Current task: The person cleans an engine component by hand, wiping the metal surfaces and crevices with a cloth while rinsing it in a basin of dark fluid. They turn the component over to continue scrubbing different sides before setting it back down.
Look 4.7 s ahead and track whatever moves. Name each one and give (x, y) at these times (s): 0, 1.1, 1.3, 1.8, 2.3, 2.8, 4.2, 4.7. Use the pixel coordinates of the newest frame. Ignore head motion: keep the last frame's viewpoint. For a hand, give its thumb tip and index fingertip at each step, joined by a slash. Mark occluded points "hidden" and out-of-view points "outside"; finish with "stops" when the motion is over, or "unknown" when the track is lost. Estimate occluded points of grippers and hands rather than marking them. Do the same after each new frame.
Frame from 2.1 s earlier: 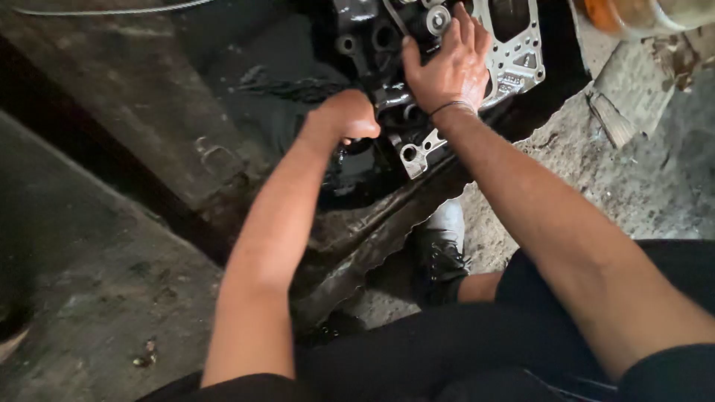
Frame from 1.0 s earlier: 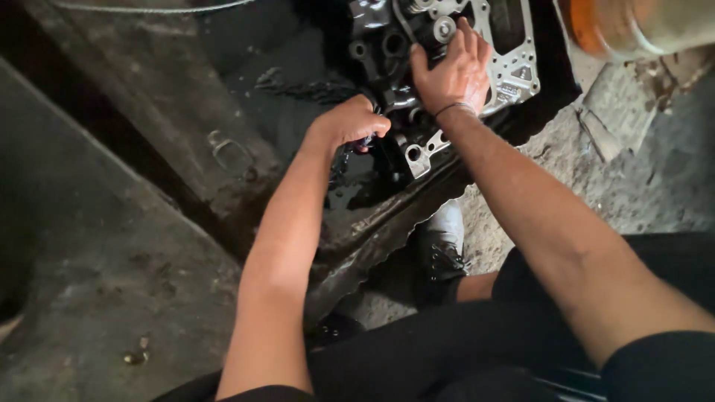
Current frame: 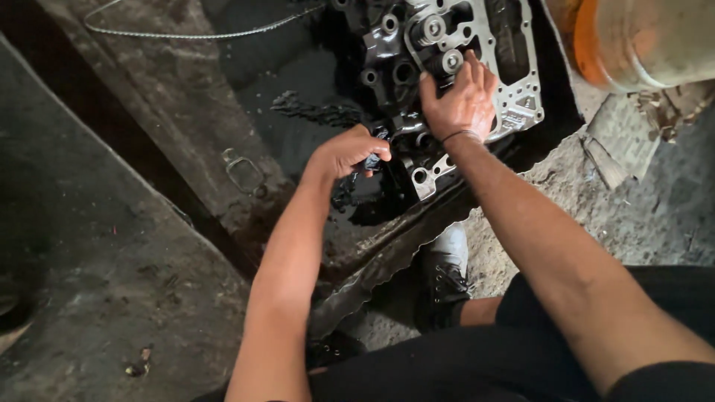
dark wet cloth: (370, 162) (379, 149) (386, 148) (375, 154) (375, 157) (380, 149) (369, 159) (376, 138)
left hand: (388, 152)/(381, 158) (395, 135)/(389, 134) (403, 139)/(399, 141) (394, 143)/(385, 145) (397, 151)/(387, 153) (390, 133)/(382, 137) (383, 151)/(372, 150) (377, 122)/(369, 125)
right hand: (425, 77)/(466, 58) (434, 59)/(465, 57) (431, 59)/(465, 56) (435, 63)/(466, 60) (436, 61)/(468, 58) (443, 58)/(470, 56) (430, 62)/(465, 56) (431, 64)/(463, 61)

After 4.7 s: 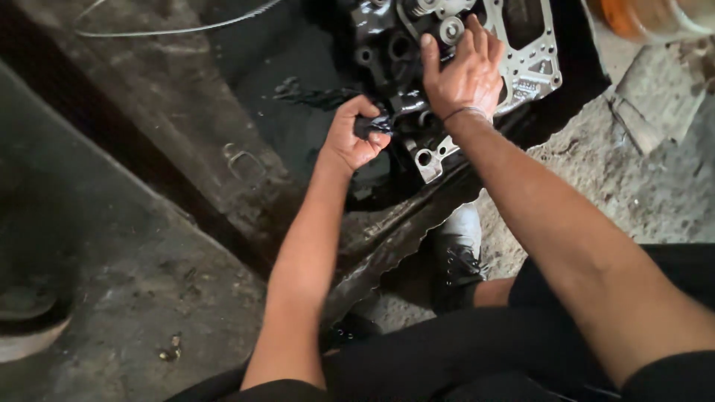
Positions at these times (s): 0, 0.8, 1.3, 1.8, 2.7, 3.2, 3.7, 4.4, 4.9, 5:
dark wet cloth: (374, 125) (368, 131) (374, 148) (380, 130) (375, 130) (372, 148) (315, 129) (339, 116) (336, 115) (356, 127)
left hand: (374, 108)/(366, 112) (371, 112)/(364, 115) (389, 140)/(378, 140) (387, 112)/(381, 115) (376, 113)/(368, 121) (391, 138)/(380, 140) (311, 105)/(307, 114) (346, 117)/(337, 123) (356, 129)/(353, 135) (362, 138)/(360, 141)

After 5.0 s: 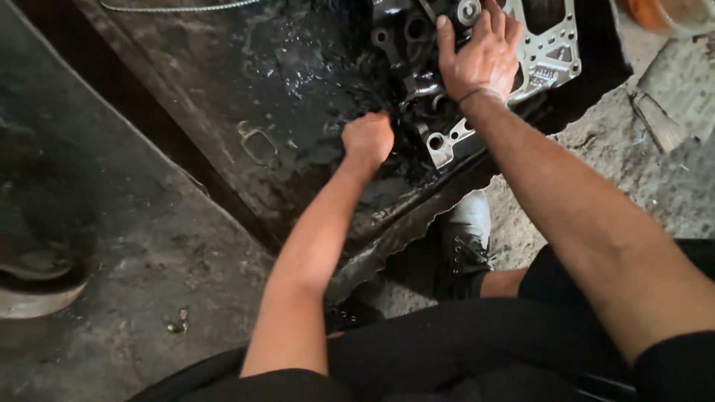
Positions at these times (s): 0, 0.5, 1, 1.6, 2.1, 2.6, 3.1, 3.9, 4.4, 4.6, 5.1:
dark wet cloth: (369, 109) (359, 99) (378, 112) (386, 133) (398, 123) (392, 119) (390, 128) (394, 129) (394, 133) stops
left hand: (374, 121)/(373, 125) (350, 65)/(357, 73) (389, 110)/(378, 104) (407, 123)/(397, 121) (408, 103)/(405, 95) (406, 126)/(399, 128) (413, 116)/(416, 110) (395, 103)/(391, 108) (406, 124)/(400, 110) (399, 128)/(404, 119) (410, 123)/(394, 118)
right hand: (441, 22)/(478, 15) (444, 24)/(482, 17) (444, 22)/(483, 14) (439, 26)/(481, 12) (444, 18)/(485, 5) (441, 30)/(484, 15) (444, 20)/(487, 8) (442, 28)/(483, 13) (441, 37)/(486, 17) (444, 35)/(486, 19) (445, 29)/(479, 25)

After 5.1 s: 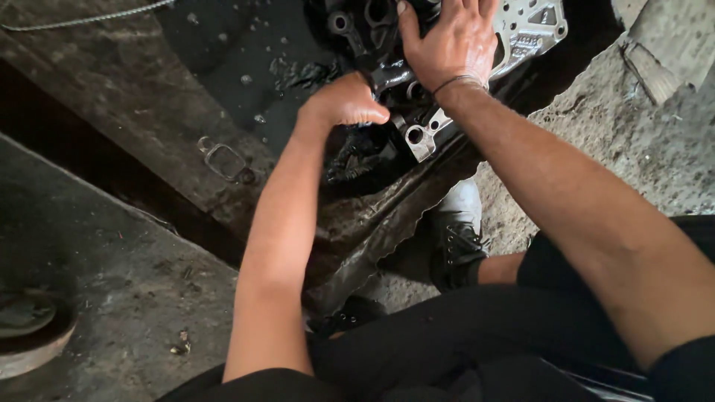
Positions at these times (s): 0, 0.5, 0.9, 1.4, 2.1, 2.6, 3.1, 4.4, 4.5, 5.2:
dark wet cloth: (363, 127) (361, 126) (366, 121) (352, 130) (362, 129) (370, 116) (368, 116) (361, 87) (356, 81) (364, 129)
left hand: (382, 114)/(364, 109) (371, 115)/(369, 113) (388, 107)/(392, 101) (361, 116)/(359, 112) (367, 115)/(361, 107) (366, 92)/(362, 101) (375, 115)/(366, 115) (361, 104)/(363, 102) (364, 100)/(361, 98) (379, 120)/(391, 89)
right hand: (404, 8)/outside (405, 22)/outside (405, 9)/outside (399, 21)/outside (401, 20)/(444, 2) (403, 7)/outside (398, 22)/outside (406, 18)/outside (405, 16)/outside (407, 9)/outside

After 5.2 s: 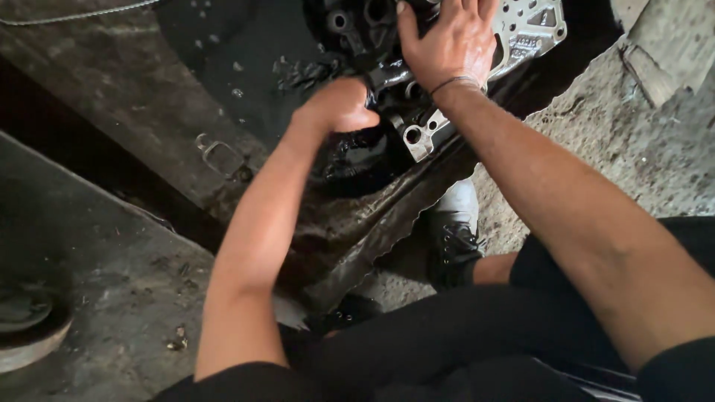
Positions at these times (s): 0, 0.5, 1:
left hand: (375, 120)/(387, 89) (368, 117)/(368, 116) (372, 115)/(367, 102)

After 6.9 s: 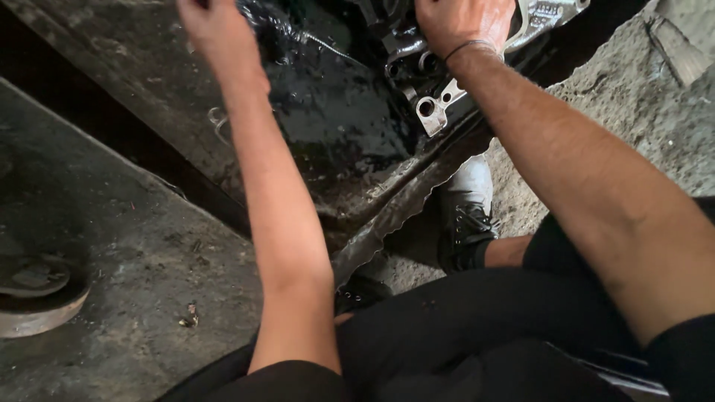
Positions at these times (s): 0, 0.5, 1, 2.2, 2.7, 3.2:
dark wet cloth: (248, 16) (221, 25) (277, 75) (184, 76) (194, 89) (195, 95)
twisted-wire bottle brush: (313, 40) (313, 40) (313, 40) outside hidden hidden
left hand: outside outside (252, 46)/(253, 46) (144, 61)/(131, 70) (119, 73)/(118, 80) (112, 53)/(122, 50)

